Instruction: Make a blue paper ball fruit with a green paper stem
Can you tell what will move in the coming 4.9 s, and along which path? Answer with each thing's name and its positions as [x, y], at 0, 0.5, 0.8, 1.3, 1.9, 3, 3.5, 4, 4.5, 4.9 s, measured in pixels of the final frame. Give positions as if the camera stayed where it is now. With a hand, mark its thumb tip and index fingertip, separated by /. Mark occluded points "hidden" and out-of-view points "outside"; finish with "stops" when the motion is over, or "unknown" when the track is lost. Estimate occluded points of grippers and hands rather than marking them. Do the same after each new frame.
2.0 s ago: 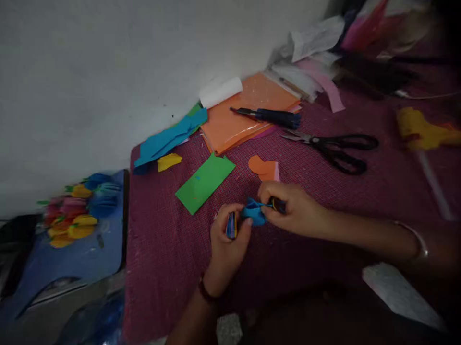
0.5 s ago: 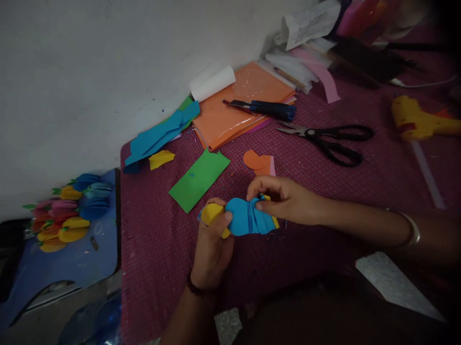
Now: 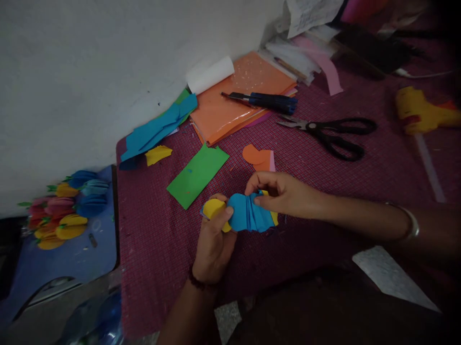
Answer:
left hand: [233, 208]/[222, 200] [242, 215]/[229, 207] [239, 220]/[226, 212] [239, 219]/[226, 212] [241, 221]/[228, 214] [244, 220]/[232, 211] [244, 217]/[230, 210] stops
right hand: [253, 206]/[250, 195] [256, 207]/[256, 199] [259, 206]/[259, 202] [254, 211]/[262, 204] [257, 209]/[263, 204] [261, 214]/[259, 203] [263, 213]/[258, 202] [259, 217]/[258, 203] [262, 219]/[257, 204] [261, 213]/[257, 199]

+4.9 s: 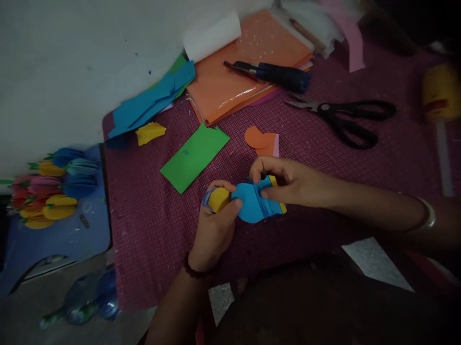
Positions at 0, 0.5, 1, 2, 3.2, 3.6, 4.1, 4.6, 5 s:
multicolored stack of paper circles: [217, 199] [226, 199] [218, 198] [225, 197] [233, 196] [240, 201] [237, 203] [236, 201] [233, 198]
blue and yellow paper circle bundle: [259, 200] [261, 199] [252, 193] [249, 200] [289, 185] [263, 198] [264, 196] [265, 194] hidden
left hand: [244, 201]/[231, 192] [250, 195]/[243, 198] [238, 192]/[235, 192] [247, 207]/[247, 195] [253, 208]/[246, 182] [269, 217]/[234, 172] [272, 224]/[241, 172] [270, 218]/[238, 171] [261, 212]/[245, 181]
right hand: [262, 200]/[258, 185] [255, 200]/[254, 187] [255, 195]/[248, 179] [253, 200]/[244, 181] [261, 172]/[264, 180] [246, 216]/[234, 189] [247, 215]/[236, 193] [248, 209]/[241, 196] [255, 206]/[237, 192]

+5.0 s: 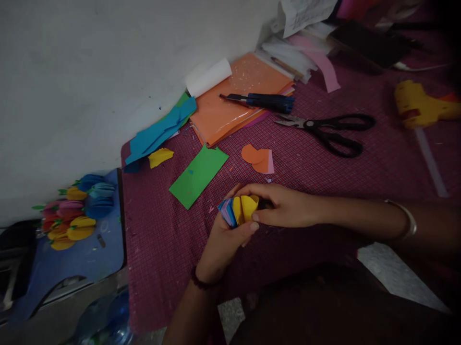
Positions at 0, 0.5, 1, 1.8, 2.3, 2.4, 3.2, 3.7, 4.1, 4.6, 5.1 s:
multicolored stack of paper circles: [234, 211] [233, 211] [233, 211] [235, 213] [200, 226] [190, 227] [248, 205] [211, 219] [219, 219] [223, 226] [198, 210]
blue and yellow paper circle bundle: hidden hidden hidden hidden [278, 181] [278, 173] [268, 194] [239, 189] [230, 197] [230, 197] [243, 190]
left hand: [259, 223]/[244, 194] [260, 220]/[242, 189] [257, 215]/[242, 191] [259, 223]/[255, 211] [199, 204]/[209, 213] [193, 208]/[199, 211] [265, 203]/[259, 210] [197, 200]/[223, 200] [198, 200]/[230, 199] [256, 251]/[230, 193] [216, 203]/[215, 200]
right hand: [253, 217]/[236, 205] [257, 205]/[247, 207] [255, 210]/[247, 209] [250, 224]/[234, 216] [274, 136]/[255, 155] [272, 140]/[256, 155] [256, 173]/[250, 178] [239, 194]/[229, 191] [230, 211]/[224, 201] [236, 232]/[218, 210] [247, 201]/[232, 182]

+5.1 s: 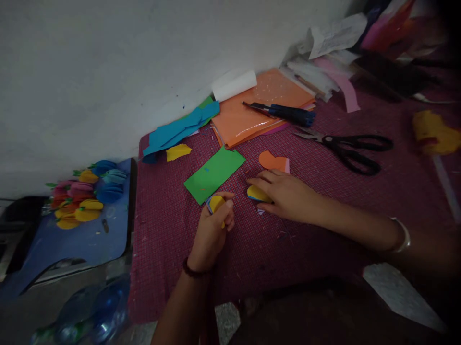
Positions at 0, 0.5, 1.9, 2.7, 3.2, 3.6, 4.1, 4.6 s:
multicolored stack of paper circles: [216, 205] [225, 206] [230, 214] [224, 215] [224, 215] [226, 211] [229, 213] [227, 210]
blue and yellow paper circle bundle: [257, 194] [261, 195] [250, 207] [249, 201] [247, 194] [241, 198] stops
left hand: [234, 201]/[232, 198] [246, 206]/[243, 202] [254, 216]/[242, 209] [241, 205]/[235, 204] [230, 201]/[228, 203] [247, 207]/[236, 202] [246, 208]/[247, 211] [253, 215]/[235, 188]
right hand: [260, 204]/[247, 184] [262, 197]/[249, 180] [253, 214]/[241, 198] [254, 205]/[247, 206] [250, 203]/[255, 204] [250, 212]/[257, 211] [248, 221]/[250, 206] [249, 218]/[250, 205]

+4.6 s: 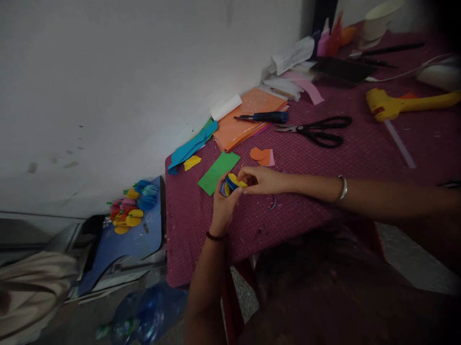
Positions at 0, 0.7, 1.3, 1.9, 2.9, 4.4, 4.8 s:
left hand: [242, 187]/[230, 174] [238, 187]/[227, 174] [235, 184]/[225, 172] [233, 185]/[228, 184] [233, 185]/[228, 184] [231, 185]/[222, 181] [230, 185]/[227, 187]
right hand: [243, 192]/[242, 184] [239, 177]/[241, 176] [243, 178]/[242, 176] [242, 182]/[242, 182] [241, 177]/[242, 181] [242, 185]/[239, 183] [243, 181]/[240, 181]

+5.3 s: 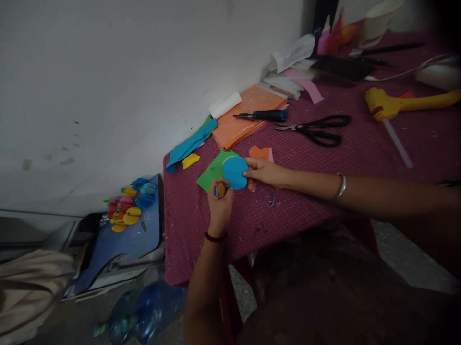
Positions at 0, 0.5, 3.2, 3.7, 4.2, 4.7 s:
blue and yellow paper circle bundle: [235, 171] [236, 177] [242, 186] stops
left hand: [233, 187]/[227, 185] [231, 185]/[225, 183] [241, 183]/[234, 190] [242, 184]/[236, 188] stops
right hand: [241, 175]/[239, 172] [246, 186]/[236, 176] [248, 202]/[235, 185] [249, 203]/[238, 185] [248, 200]/[235, 180] [248, 201]/[236, 182]

